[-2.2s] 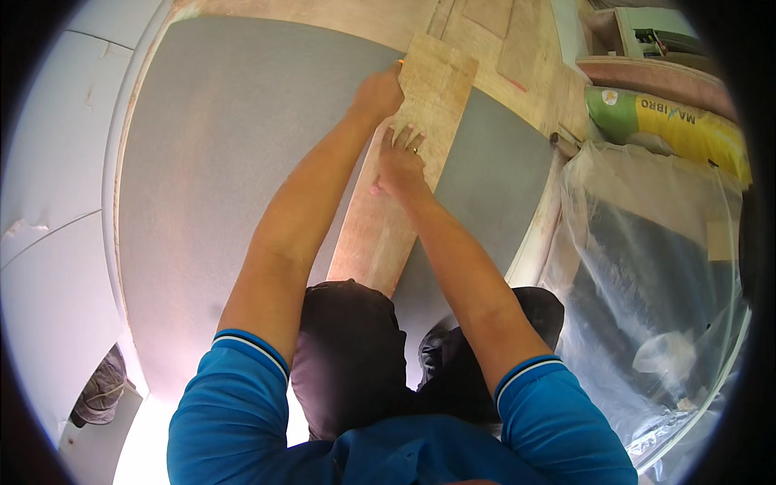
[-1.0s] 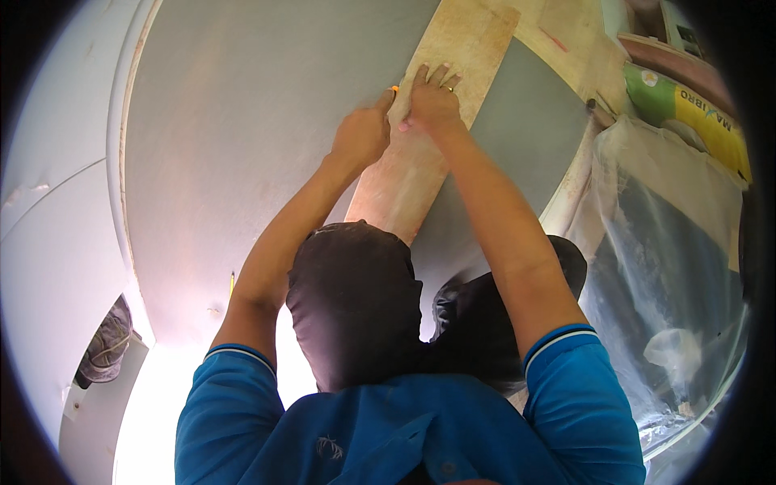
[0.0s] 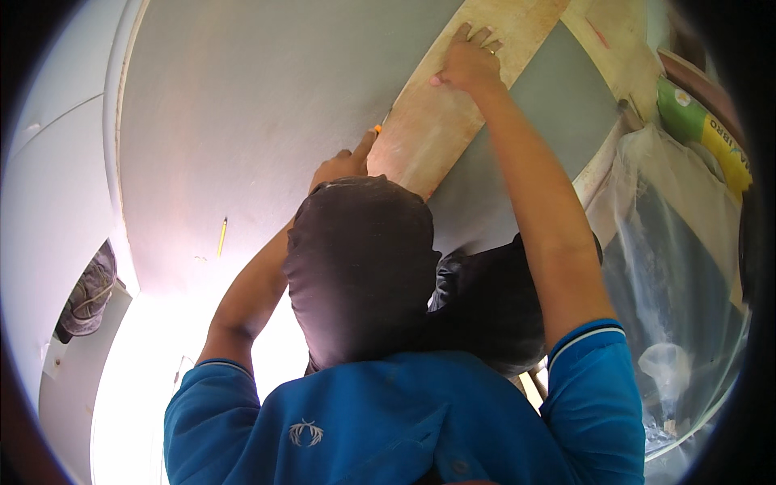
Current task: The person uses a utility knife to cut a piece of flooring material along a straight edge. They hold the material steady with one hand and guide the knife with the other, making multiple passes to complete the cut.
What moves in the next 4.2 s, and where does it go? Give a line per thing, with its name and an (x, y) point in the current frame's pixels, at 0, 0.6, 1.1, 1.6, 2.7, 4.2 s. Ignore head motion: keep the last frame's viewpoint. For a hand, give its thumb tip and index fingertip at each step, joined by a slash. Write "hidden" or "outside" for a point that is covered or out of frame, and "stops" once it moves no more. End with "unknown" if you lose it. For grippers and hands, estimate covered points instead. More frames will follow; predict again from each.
black and orange utility knife: (370, 138) (419, 22) outside outside outside outside
left hand: (366, 166)/(367, 135) (413, 43)/(410, 22) outside outside outside outside

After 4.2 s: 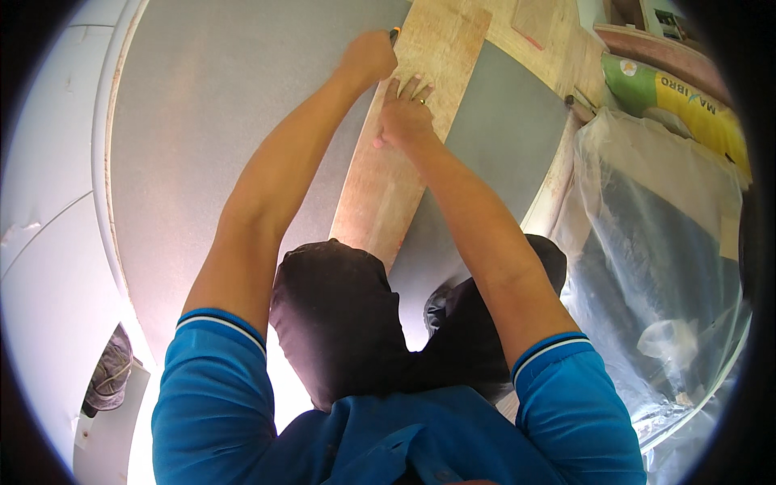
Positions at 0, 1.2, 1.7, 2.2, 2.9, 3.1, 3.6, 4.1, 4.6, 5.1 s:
black and orange utility knife: (392, 39) (388, 64) (373, 81) (379, 76) (386, 59) (382, 73) (360, 127) (345, 129) (334, 137) (361, 124)
left hand: (387, 51)/(383, 47) (380, 80)/(376, 72) (370, 106)/(366, 83) (377, 91)/(371, 78) (376, 79)/(384, 68) (373, 88)/(381, 71) (354, 146)/(359, 119) (347, 146)/(333, 140) (339, 150)/(327, 143) (360, 144)/(354, 127)

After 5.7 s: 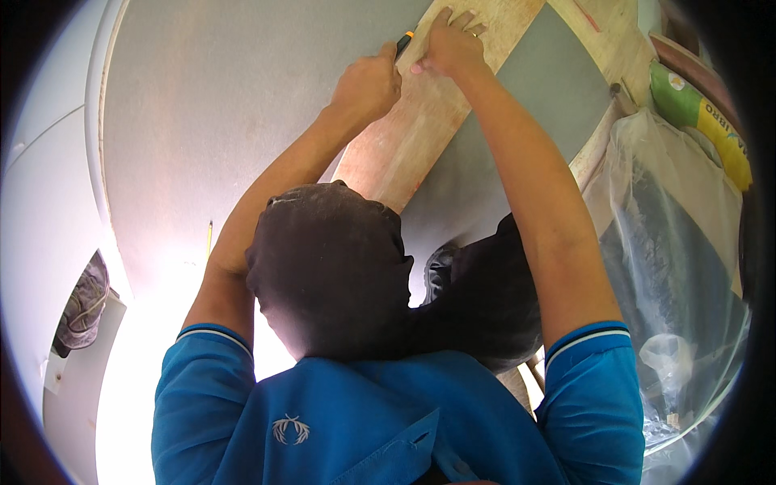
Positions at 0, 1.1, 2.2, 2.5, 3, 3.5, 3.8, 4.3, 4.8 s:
black and orange utility knife: (400, 47) (376, 99) (352, 156) (338, 189) (322, 223) (312, 243) (308, 255) (305, 263) (321, 187)
left hand: (393, 73)/(389, 57) (367, 131)/(364, 115) (347, 185)/(343, 164) (336, 215)/(330, 194) (317, 246)/(315, 226) (309, 261)/(306, 247) (304, 273)/(302, 261) (301, 280)/(300, 268) (319, 207)/(316, 194)
right hand: (419, 70)/(452, 9) (413, 109)/(444, 41) (416, 108)/(450, 39) (419, 106)/(452, 37) (419, 102)/(453, 36) (422, 99)/(455, 37) (425, 98)/(457, 35) (430, 94)/(458, 35) (426, 102)/(449, 36)

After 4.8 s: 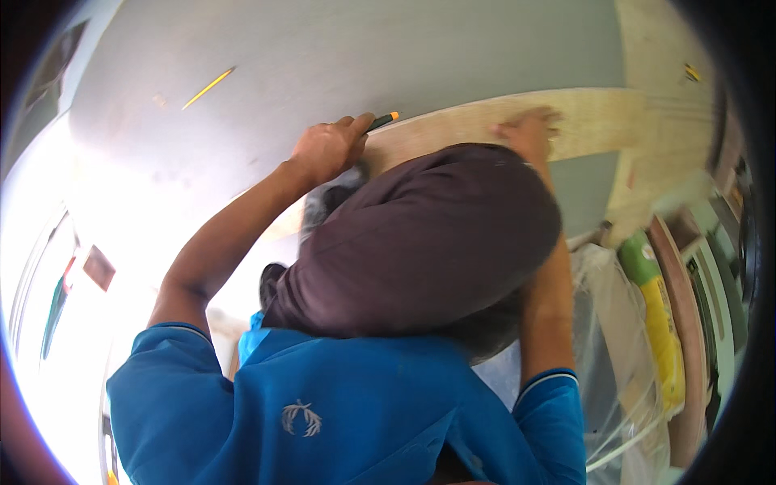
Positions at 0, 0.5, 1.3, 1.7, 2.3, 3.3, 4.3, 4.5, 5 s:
black and orange utility knife: (378, 122) (445, 113) (315, 158) (287, 172) (326, 155) (387, 129) (297, 167) (287, 171) (317, 162)
left hand: (361, 137)/(365, 123) (421, 126)/(424, 116) (301, 171)/(305, 158) (271, 188)/(272, 175) (320, 168)/(329, 145) (367, 146)/(366, 137) (284, 180)/(281, 173) (275, 184)/(271, 178) (304, 177)/(303, 164)

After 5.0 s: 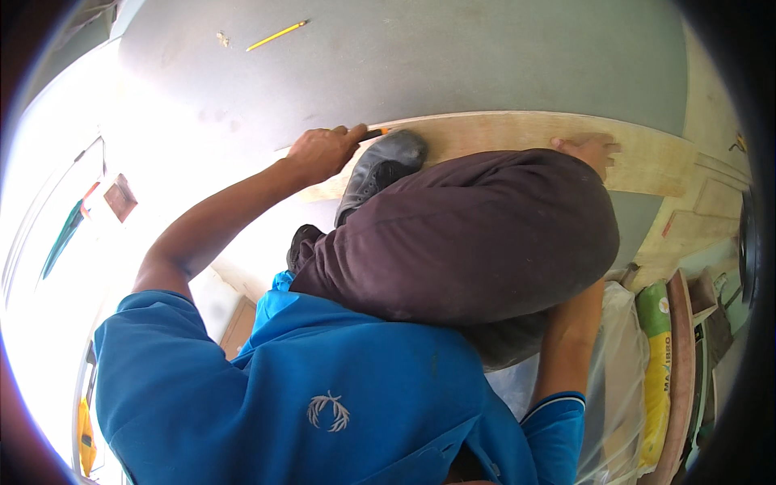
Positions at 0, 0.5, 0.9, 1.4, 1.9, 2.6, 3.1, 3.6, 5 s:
black and orange utility knife: (370, 135) (405, 122) (402, 122) (379, 126) (352, 133) (331, 141) (322, 143) (382, 126) (349, 133)
left hand: (354, 147)/(354, 134) (385, 133)/(387, 123) (377, 133)/(385, 123) (361, 136)/(362, 127) (340, 143)/(341, 134) (320, 150)/(320, 142) (310, 154)/(308, 146) (366, 140)/(366, 126) (330, 142)/(329, 135)

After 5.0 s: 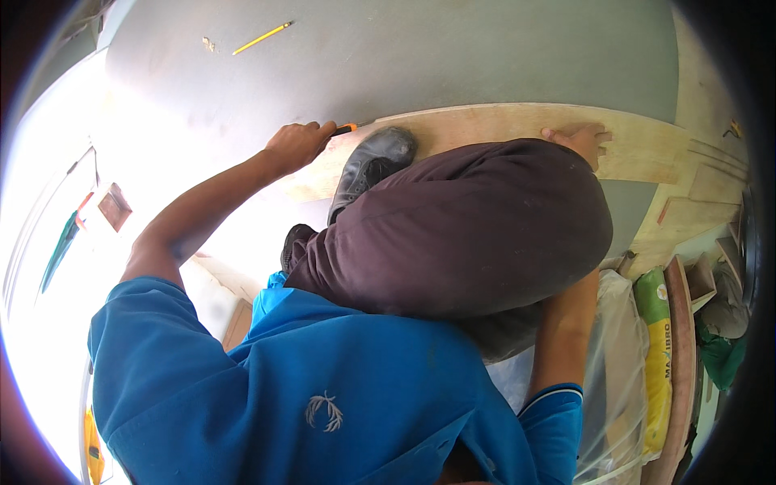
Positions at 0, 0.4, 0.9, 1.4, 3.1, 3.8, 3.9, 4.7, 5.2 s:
black and orange utility knife: (341, 130) (323, 136) (396, 117) (358, 125) (375, 120) (343, 129) (342, 131) (331, 134) (304, 141)
left hand: (322, 140)/(320, 132) (316, 146)/(312, 138) (378, 129)/(377, 120) (338, 137)/(337, 130) (357, 131)/(355, 124) (330, 141)/(325, 135) (330, 141)/(325, 135) (319, 142)/(314, 135) (295, 150)/(288, 145)

